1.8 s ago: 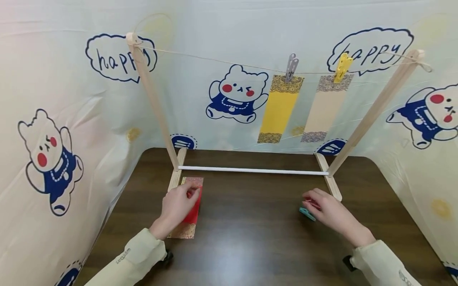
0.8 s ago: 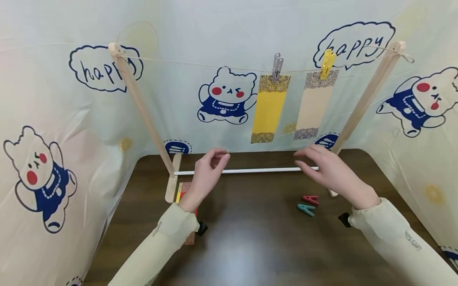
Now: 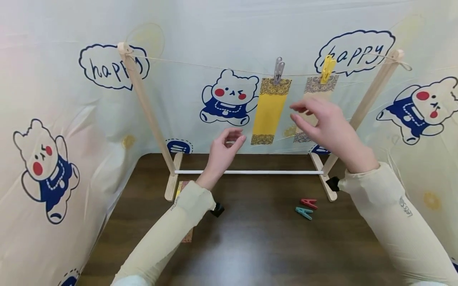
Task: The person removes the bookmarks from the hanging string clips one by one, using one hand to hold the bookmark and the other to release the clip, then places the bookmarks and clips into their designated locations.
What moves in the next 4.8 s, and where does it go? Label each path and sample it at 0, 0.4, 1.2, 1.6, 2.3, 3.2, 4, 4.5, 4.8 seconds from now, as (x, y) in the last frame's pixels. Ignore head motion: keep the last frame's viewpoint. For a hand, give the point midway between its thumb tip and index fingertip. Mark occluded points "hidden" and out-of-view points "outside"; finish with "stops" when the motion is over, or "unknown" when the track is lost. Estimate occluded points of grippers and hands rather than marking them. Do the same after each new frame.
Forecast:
yellow bookmark with patterned ends: (269, 112) (269, 112) (269, 112) (272, 114) (271, 113) (267, 120) (269, 136) (264, 146) (262, 151)
gray clothespin: (278, 71) (278, 71) (278, 71) (279, 72) (280, 69) (280, 64) (296, 83) (298, 100) (299, 110)
left hand: (238, 133) (244, 122) (252, 119) (253, 122) (253, 119) (248, 128) (250, 143) (246, 153) (243, 158)
right hand: (285, 114) (287, 77) (271, 61) (271, 63) (274, 62) (275, 56) (292, 78) (293, 97) (293, 107)

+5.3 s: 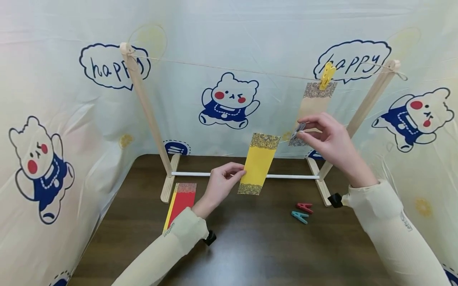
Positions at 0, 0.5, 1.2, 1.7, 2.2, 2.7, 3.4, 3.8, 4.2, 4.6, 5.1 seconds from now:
yellow bookmark with patterned ends: (258, 164) (253, 170) (247, 175) (244, 179) (238, 185) (231, 190) (221, 198) (214, 202) (209, 204) (200, 209) (192, 213)
gray clothespin: (296, 134) (295, 142) (300, 153) (295, 161) (290, 172) (289, 180) (288, 195) (289, 199) (289, 203) (292, 207) (290, 210)
left hand: (240, 171) (236, 176) (230, 181) (226, 186) (220, 191) (214, 196) (204, 204) (198, 209) (192, 210) (183, 211) (177, 214)
right hand: (293, 129) (291, 142) (296, 153) (293, 163) (290, 172) (289, 181) (287, 195) (287, 203) (287, 205) (288, 208) (288, 211)

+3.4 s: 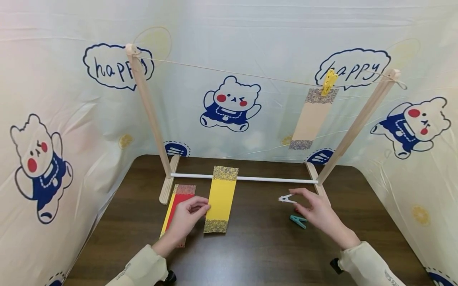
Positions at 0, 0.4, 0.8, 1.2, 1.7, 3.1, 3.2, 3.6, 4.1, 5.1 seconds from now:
yellow bookmark with patterned ends: (221, 200) (216, 203) (211, 204) (200, 208) (191, 212) (184, 212) stops
gray clothespin: (288, 199) (289, 203) (289, 207) (291, 210) (289, 213) (289, 220) (288, 221) (289, 224) stops
left hand: (204, 206) (198, 211) (192, 212) (183, 213) (176, 215) (165, 216) (165, 215) (166, 215) (165, 216) (178, 203)
right hand: (286, 199) (287, 206) (286, 208) (287, 212) (287, 214) (286, 221) (286, 222) (286, 226) (286, 228) (286, 216)

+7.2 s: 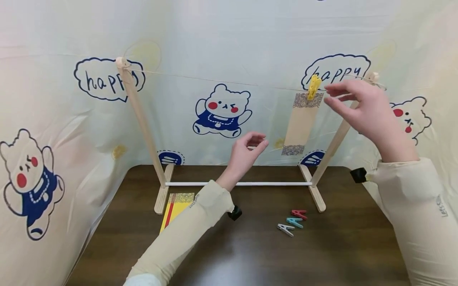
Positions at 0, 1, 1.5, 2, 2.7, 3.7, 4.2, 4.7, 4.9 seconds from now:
beige bookmark with patterned ends: (301, 125) (301, 125) (303, 126) (300, 126) (297, 126) (289, 133) (281, 144) (276, 150) (273, 154)
yellow clothespin: (313, 87) (313, 88) (314, 88) (314, 87) (312, 84) (309, 77) (306, 75) (300, 82) (300, 90)
left hand: (261, 139) (282, 132) (285, 132) (283, 133) (280, 134) (271, 141) (265, 151) (259, 158) (256, 162)
right hand: (319, 94) (307, 72) (306, 77) (311, 74) (315, 73) (313, 66) (310, 66) (301, 77) (297, 84)

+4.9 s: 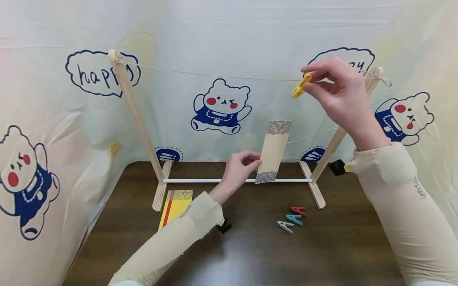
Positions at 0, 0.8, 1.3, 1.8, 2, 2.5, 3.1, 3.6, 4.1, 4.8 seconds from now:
beige bookmark with patterned ends: (273, 152) (265, 172) (256, 178) (249, 185) (246, 189) (238, 195) (228, 199) (213, 201) (203, 206) (192, 215)
yellow clothespin: (301, 85) (303, 114) (300, 124) (298, 139) (297, 146) (295, 159) (288, 169) (286, 182) (283, 194) (279, 204)
left hand: (256, 160) (248, 179) (239, 187) (232, 195) (228, 198) (221, 204) (211, 209) (196, 209) (185, 213) (174, 219)
right hand: (300, 79) (300, 108) (298, 123) (298, 139) (296, 146) (294, 160) (289, 170) (287, 182) (283, 195) (278, 205)

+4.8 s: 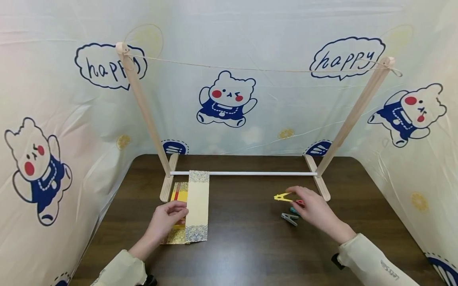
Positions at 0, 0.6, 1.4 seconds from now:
beige bookmark with patterned ends: (198, 206) (190, 214) (188, 213)
yellow clothespin: (283, 197) (280, 202) (276, 215)
left hand: (181, 210) (173, 212) (170, 209)
right hand: (282, 198) (278, 205) (270, 216)

